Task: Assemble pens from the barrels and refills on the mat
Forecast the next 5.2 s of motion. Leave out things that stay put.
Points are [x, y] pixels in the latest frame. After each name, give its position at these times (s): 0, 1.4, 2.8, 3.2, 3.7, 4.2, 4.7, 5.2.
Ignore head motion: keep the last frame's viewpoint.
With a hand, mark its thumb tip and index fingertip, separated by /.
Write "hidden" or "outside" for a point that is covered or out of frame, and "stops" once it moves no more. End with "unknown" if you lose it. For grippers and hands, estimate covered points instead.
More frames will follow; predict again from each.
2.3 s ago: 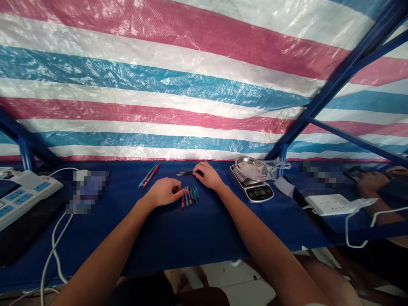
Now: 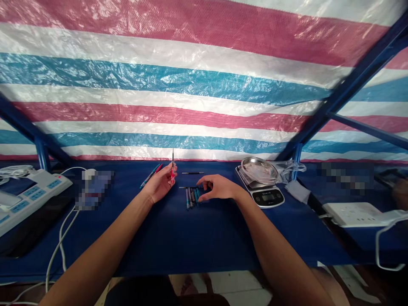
red pen barrel: [172, 177] [183, 180] [186, 200] [186, 202] [187, 203] stops
teal pen top: [198, 194] [209, 171] [202, 178] stops
thin dark pen refill: [173, 157] [195, 176] [196, 187] [196, 188] hidden hidden hidden hidden
left hand: [173, 164]/[175, 165] [191, 184]/[193, 179] [195, 190]/[195, 189] [194, 191]/[197, 188] stops
right hand: [200, 201]/[197, 187] [218, 171]/[205, 169] [201, 183]/[196, 182] [202, 184]/[196, 183] [199, 186]/[195, 186] [200, 178]/[199, 180] [202, 176]/[197, 175] [201, 179]/[196, 176]

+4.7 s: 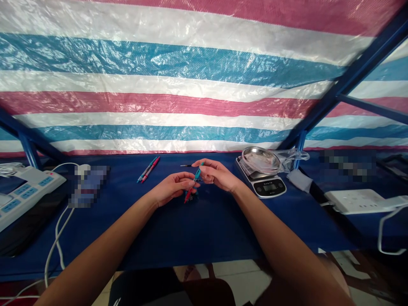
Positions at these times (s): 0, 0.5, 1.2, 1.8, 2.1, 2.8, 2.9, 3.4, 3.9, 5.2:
red pen barrel: [189, 195] [188, 195] [169, 174] [140, 173] [140, 174] stops
light blue pen barrel: [187, 193] [187, 193] [187, 193] [187, 193] [187, 193] [182, 191] [181, 189] [176, 176] [179, 176] [177, 171]
teal pen top: [198, 173] [199, 170] [178, 154] [149, 162] stops
thin dark pen refill: [192, 181] [192, 181] [192, 181] [192, 181] [192, 181] [193, 174] [194, 173] [193, 172] [194, 175] [175, 153]
left hand: [194, 182]/[195, 178] [194, 182]/[195, 178] [175, 165]/[175, 161] [148, 167]/[144, 165] [157, 162]/[153, 164] [187, 189]/[177, 191] [186, 186]/[178, 188] [180, 175]/[178, 175] [183, 177]/[187, 176] [177, 164]/[178, 157]
right hand: [200, 168]/[195, 167] [200, 172]/[194, 169] [205, 162]/[199, 163] [208, 161]/[201, 163] [198, 171]/[198, 170] [203, 174]/[199, 174] [203, 173]/[199, 173] [203, 171]/[199, 172] [203, 174]/[197, 176] [199, 170]/[197, 165]

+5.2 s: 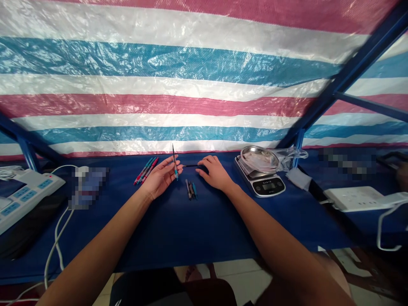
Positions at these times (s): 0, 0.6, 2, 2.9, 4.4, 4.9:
light blue pen barrel: [176, 172] [178, 173] [179, 171] [184, 186] [186, 189] [186, 189]
teal pen top: [194, 189] [194, 188] [205, 164] [203, 161] [198, 170] [196, 169]
thin dark pen refill: [173, 154] [173, 156] [192, 166] [195, 171] hidden hidden
left hand: [176, 164]/[177, 157] [177, 166]/[177, 160] [184, 175]/[188, 166] [191, 179]/[194, 173] stops
right hand: [198, 170]/[196, 165] [195, 194]/[197, 180] [212, 162]/[203, 163] [210, 153]/[204, 158] [196, 170]/[199, 171] [193, 169]/[193, 168]

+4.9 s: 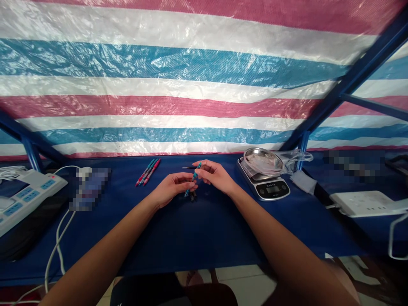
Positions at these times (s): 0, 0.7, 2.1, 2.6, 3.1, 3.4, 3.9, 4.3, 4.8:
light blue pen barrel: [188, 191] [164, 171] [148, 176] [139, 170] [138, 175] [137, 177] [135, 181] stops
gray pen barrel: [192, 197] [192, 197] [192, 197] [192, 197] [192, 197] [192, 197] [192, 189] [178, 177] [179, 173]
teal pen top: [198, 171] [177, 170] [139, 162] [129, 156] [144, 164] stops
left hand: [194, 184]/[196, 178] [180, 166]/[180, 166] [135, 146]/[139, 156] [128, 152]/[133, 151] [142, 157]/[143, 152] [165, 163]/[165, 165] [193, 190]/[193, 175] [181, 178]/[181, 167] [181, 173]/[181, 165]
right hand: [195, 171]/[195, 170] [199, 167]/[199, 169] [199, 168]/[198, 170] [198, 169]/[197, 171] [198, 169]/[197, 172] [201, 167]/[199, 167] [202, 170]/[197, 168] [205, 171]/[200, 172] [205, 172]/[200, 173]

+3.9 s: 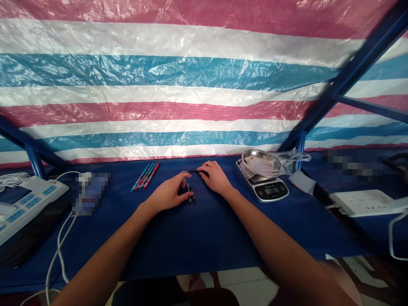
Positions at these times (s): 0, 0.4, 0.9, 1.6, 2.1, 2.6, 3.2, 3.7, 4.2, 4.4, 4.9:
gray pen barrel: [189, 192] [175, 180] [177, 176] [179, 177] [180, 180] [174, 170] [169, 169] [161, 167] [165, 167] stops
dark gray pen top: [193, 196] [193, 196] [193, 196] [193, 196] [193, 196] [193, 196] [193, 196] [191, 191] [201, 168] stops
thin dark pen refill: [192, 171] [194, 173] [193, 175] [193, 176] [190, 180] [189, 173] [188, 173] [181, 165] [185, 167] stops
left hand: [192, 193]/[192, 178] [180, 181]/[180, 170] [180, 176]/[180, 168] [180, 178]/[181, 171] [185, 181]/[190, 176] [180, 171]/[170, 156] [179, 168]/[181, 168] [169, 162]/[171, 162] [172, 164]/[174, 163] stops
right hand: [201, 172]/[196, 171] [204, 174]/[200, 175] [204, 174]/[199, 176] [203, 176]/[198, 177] [198, 179]/[194, 180] [193, 177]/[189, 174] [190, 178]/[188, 171] [191, 202]/[188, 187] [198, 172]/[198, 169] stops

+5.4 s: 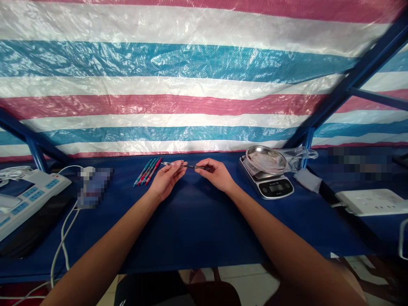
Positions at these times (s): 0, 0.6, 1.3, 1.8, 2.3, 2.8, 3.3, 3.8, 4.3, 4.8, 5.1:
gray pen barrel: [172, 164] [176, 166] [176, 166] [176, 166] [175, 166] [176, 167] [176, 166] [175, 167] [176, 166] [188, 163] [195, 176]
dark gray pen top: [201, 167] [199, 169] [196, 168] [197, 167] [196, 168] [196, 168] [197, 169] [196, 169] [198, 169] [205, 159] [204, 160]
left hand: [181, 162]/[183, 162] [185, 166]/[187, 165] [184, 165]/[185, 164] [184, 164]/[185, 163] [184, 165]/[186, 164] [184, 165]/[186, 163] [185, 165]/[186, 164] [185, 165]/[186, 164] [185, 166]/[187, 164] [181, 163]/[181, 161] [190, 172]/[191, 165]
right hand: [196, 170]/[197, 166] [195, 168]/[196, 174] [197, 170]/[196, 165] [196, 172]/[197, 172] [197, 170]/[197, 171] [195, 173]/[196, 170] [196, 170]/[196, 175] [195, 172]/[195, 175] [195, 174]/[194, 172] [203, 161]/[200, 162] [203, 161]/[199, 164]

